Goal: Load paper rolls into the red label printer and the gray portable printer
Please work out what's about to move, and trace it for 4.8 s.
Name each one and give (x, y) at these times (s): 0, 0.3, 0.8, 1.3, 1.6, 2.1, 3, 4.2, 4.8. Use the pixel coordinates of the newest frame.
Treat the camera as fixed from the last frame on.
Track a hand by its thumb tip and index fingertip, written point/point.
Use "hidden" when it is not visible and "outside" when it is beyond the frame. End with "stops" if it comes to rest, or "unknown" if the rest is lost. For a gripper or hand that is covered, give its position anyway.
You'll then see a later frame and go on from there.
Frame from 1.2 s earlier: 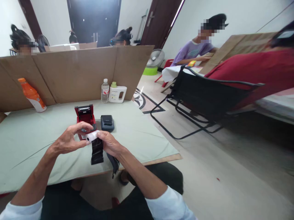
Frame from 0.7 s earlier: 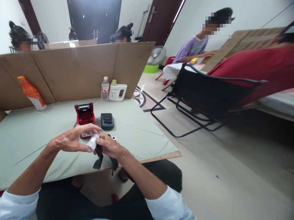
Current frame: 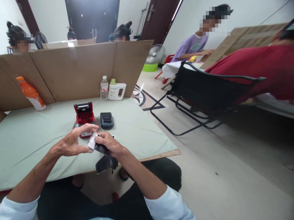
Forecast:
white paper roll with black trailing strip: (92, 142) (91, 145) (93, 149) (88, 131) (83, 120) (85, 120) (87, 123) (87, 132) (87, 133)
left hand: (93, 151)/(99, 130) (92, 153)/(100, 134) (94, 160)/(97, 139) (85, 136)/(88, 132) (77, 121)/(81, 118) (80, 120)/(84, 118) (75, 112)/(72, 104) (79, 131)/(79, 120) (77, 133)/(78, 122)
right hand: (94, 139)/(93, 143) (93, 142)/(93, 145) (96, 148)/(96, 150) (88, 129)/(86, 131) (85, 125)/(86, 117) (86, 130)/(84, 127) (87, 136)/(83, 133) (87, 139)/(84, 138) (86, 139)/(83, 138)

